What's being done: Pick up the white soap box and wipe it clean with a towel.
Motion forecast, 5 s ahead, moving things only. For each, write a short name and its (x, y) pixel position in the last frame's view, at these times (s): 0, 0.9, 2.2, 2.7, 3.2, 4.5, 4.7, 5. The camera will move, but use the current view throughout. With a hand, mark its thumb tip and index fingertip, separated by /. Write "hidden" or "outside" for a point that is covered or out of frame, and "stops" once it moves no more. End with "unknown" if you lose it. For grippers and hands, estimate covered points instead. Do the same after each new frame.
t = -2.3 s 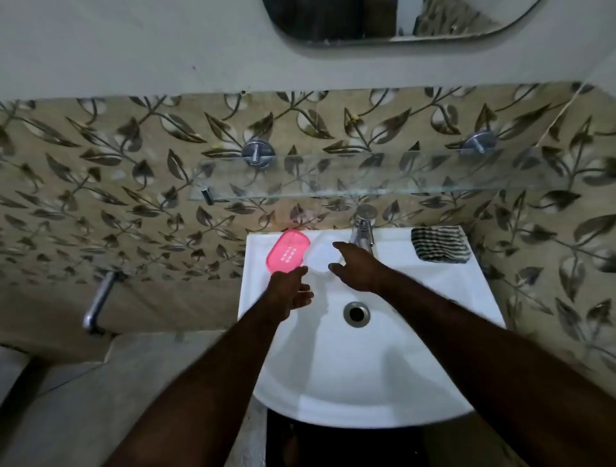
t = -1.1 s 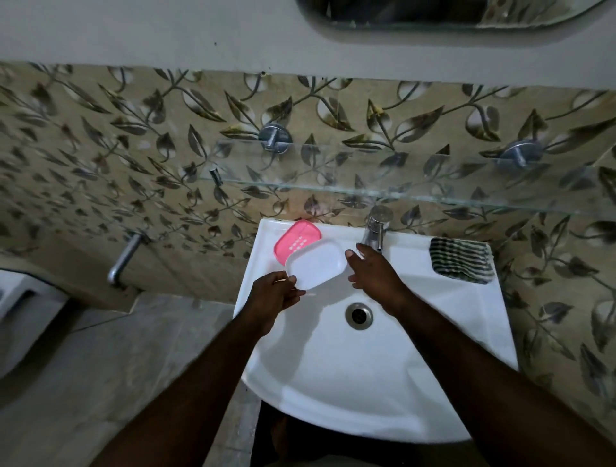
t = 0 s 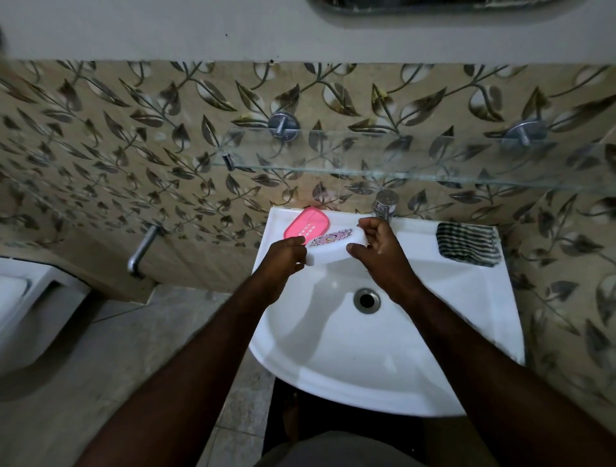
white soap box: (335, 246) (345, 247) (385, 243) (389, 237) (375, 256) (357, 245) (363, 242) (351, 249)
checkered towel: (469, 243) (469, 243) (463, 235) (471, 248) (412, 259) (403, 241) (363, 245) (377, 237)
left hand: (307, 258)/(309, 242) (292, 231)/(302, 243) (368, 214)/(391, 223) (375, 206)/(397, 215) (367, 222)/(392, 232) (349, 222)/(374, 226) (351, 224)/(378, 235) (345, 222)/(375, 228)
right hand: (349, 247)/(359, 224) (342, 256)/(360, 242) (455, 241)/(457, 243) (511, 219)/(466, 216) (402, 236)/(402, 227) (406, 233)/(401, 221) (354, 259)/(354, 242) (379, 244)/(372, 223)

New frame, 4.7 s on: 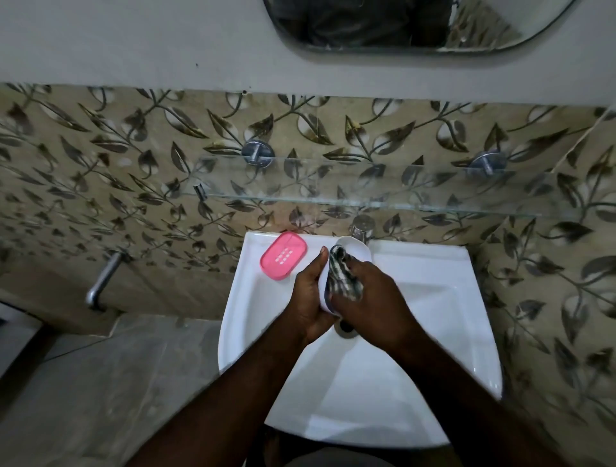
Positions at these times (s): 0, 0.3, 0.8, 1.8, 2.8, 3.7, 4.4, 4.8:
white soap box: (343, 272) (331, 279) (340, 276) (350, 263) (348, 235) (340, 238) (339, 247) (335, 257)
checkered towel: (343, 276) (357, 269) (358, 279) (361, 264) (346, 295) (332, 281) (332, 288) (336, 297)
left hand: (329, 253)/(357, 264) (324, 253)/(354, 256) (335, 253)/(365, 258) (343, 235)/(366, 241) (334, 213)/(351, 219) (334, 211)/(344, 220) (333, 221)/(343, 230) (335, 228)/(342, 237)
right hand: (334, 291)/(334, 272) (359, 276)/(351, 254) (354, 278)/(349, 261) (353, 239)/(345, 232) (331, 274)/(331, 277) (333, 283)/(323, 279) (337, 293)/(323, 282) (331, 308)/(321, 286)

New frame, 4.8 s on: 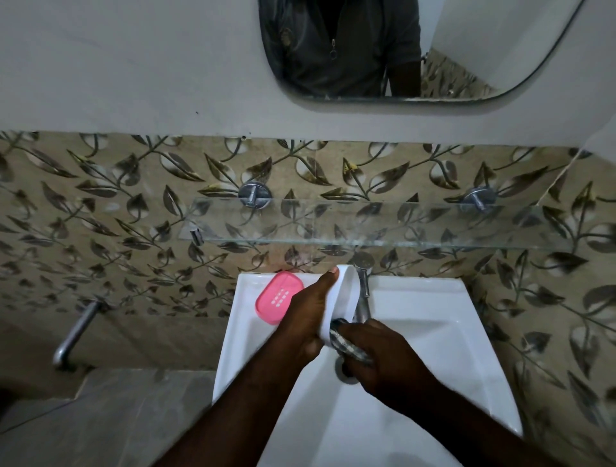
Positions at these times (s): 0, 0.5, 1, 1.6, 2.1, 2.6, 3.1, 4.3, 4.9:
white soap box: (341, 299) (333, 293) (342, 306) (343, 309) (343, 308) (345, 308) (348, 289) (325, 304) (331, 302)
checkered towel: (348, 344) (349, 354) (354, 336) (345, 344) (347, 338) (346, 354) (359, 350) (315, 342) (351, 329)
left hand: (340, 268)/(345, 277) (339, 288)/(352, 281) (350, 297)/(363, 304) (340, 287)/(355, 292) (336, 288)/(350, 299) (341, 289)/(358, 297) (345, 282)/(367, 294) (318, 275)/(342, 301) (317, 274)/(347, 288)
right hand: (342, 357)/(330, 332) (320, 330)/(323, 326) (348, 339)/(332, 341) (349, 349)/(330, 336) (348, 344)/(330, 346) (336, 341)/(324, 347) (344, 325)/(346, 335) (319, 355)/(307, 340) (341, 320)/(338, 309)

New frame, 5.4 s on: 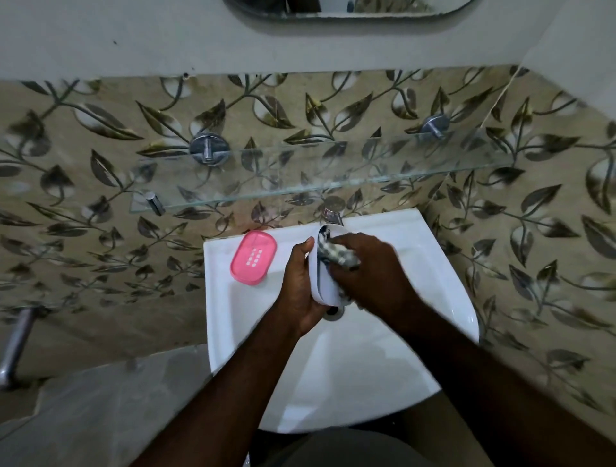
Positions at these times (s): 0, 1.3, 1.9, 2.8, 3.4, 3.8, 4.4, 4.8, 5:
white soap box: (325, 268) (319, 249) (318, 251) (321, 267) (313, 260) (317, 260) (317, 252) (322, 253) (315, 262)
checkered towel: (337, 253) (326, 247) (336, 274) (359, 262) (318, 290) (320, 248) (328, 252) (326, 299) (320, 282)
left hand: (314, 242)/(347, 243) (302, 223)/(336, 225) (297, 220)/(330, 233) (302, 233)/(338, 248) (293, 237)/(338, 255) (302, 233)/(333, 237) (296, 229)/(333, 228) (302, 229)/(326, 241) (298, 232)/(329, 249)
right hand: (336, 266)/(329, 249) (318, 234)/(313, 232) (335, 275)/(330, 250) (358, 262)/(351, 248) (317, 295)/(300, 277) (324, 258)/(315, 229) (316, 247)/(318, 251) (328, 301)/(315, 294) (332, 280)/(314, 272)

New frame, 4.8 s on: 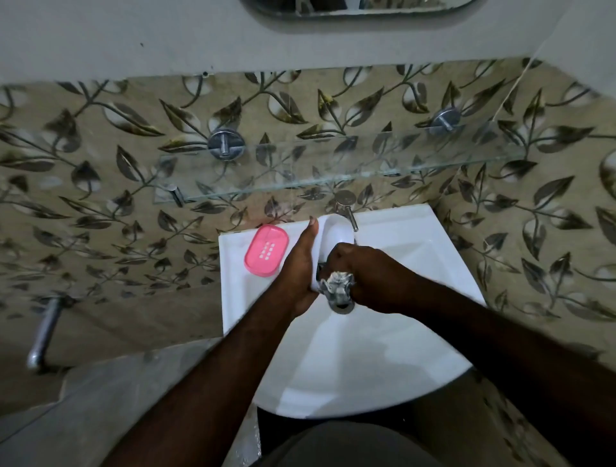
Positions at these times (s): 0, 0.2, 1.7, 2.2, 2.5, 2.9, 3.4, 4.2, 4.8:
white soap box: (333, 244) (327, 253) (328, 251) (321, 236) (327, 238) (321, 245) (310, 244) (314, 248) (310, 251)
checkered towel: (337, 287) (331, 271) (365, 250) (370, 241) (362, 237) (359, 234) (341, 235) (342, 238) (336, 241)
left hand: (314, 221)/(337, 232) (310, 224)/(340, 240) (329, 230)/(314, 220) (325, 240)/(316, 204) (336, 230)/(329, 203) (328, 249)/(341, 235) (330, 254)/(329, 250) (339, 266)/(336, 247) (342, 248)/(340, 250)
right hand: (339, 289)/(327, 283) (343, 270)/(326, 262) (342, 242)/(340, 233) (351, 234)/(351, 229) (347, 235)/(354, 226) (340, 238)/(352, 231) (326, 244)/(327, 206) (330, 243)/(331, 202) (328, 253)/(330, 209)

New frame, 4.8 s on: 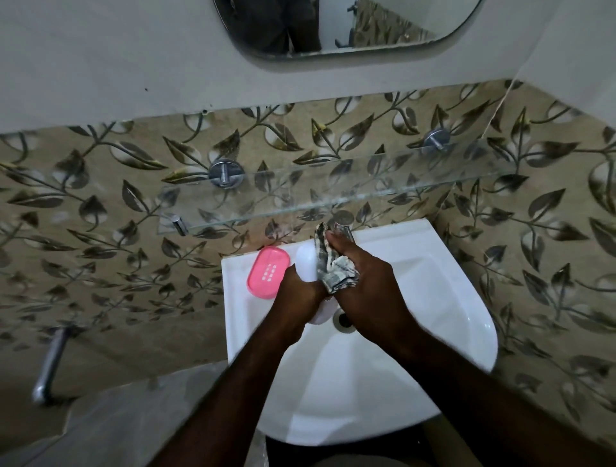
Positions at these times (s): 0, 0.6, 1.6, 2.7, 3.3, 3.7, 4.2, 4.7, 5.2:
white soap box: (310, 273) (308, 281) (298, 261) hidden (287, 276) (284, 278) (286, 277) (296, 268) (302, 256)
checkered towel: (335, 264) (332, 263) (343, 275) (305, 287) (307, 277) (302, 281) (310, 273) (331, 247) (358, 239)
left hand: (341, 270)/(339, 271) (328, 290)/(329, 274) (317, 270)/(316, 245) (316, 272)/(320, 252) (310, 277)/(318, 266) (306, 280)/(309, 267) (301, 279)/(300, 243) (302, 286)/(283, 225) (316, 281)/(275, 222)
right hand: (328, 276)/(328, 232) (328, 267)/(316, 237) (320, 275)/(317, 250) (300, 287)/(282, 256) (300, 283)/(298, 253) (288, 279)/(289, 244) (296, 278)/(295, 247) (317, 256)/(315, 229) (332, 244)/(339, 223)

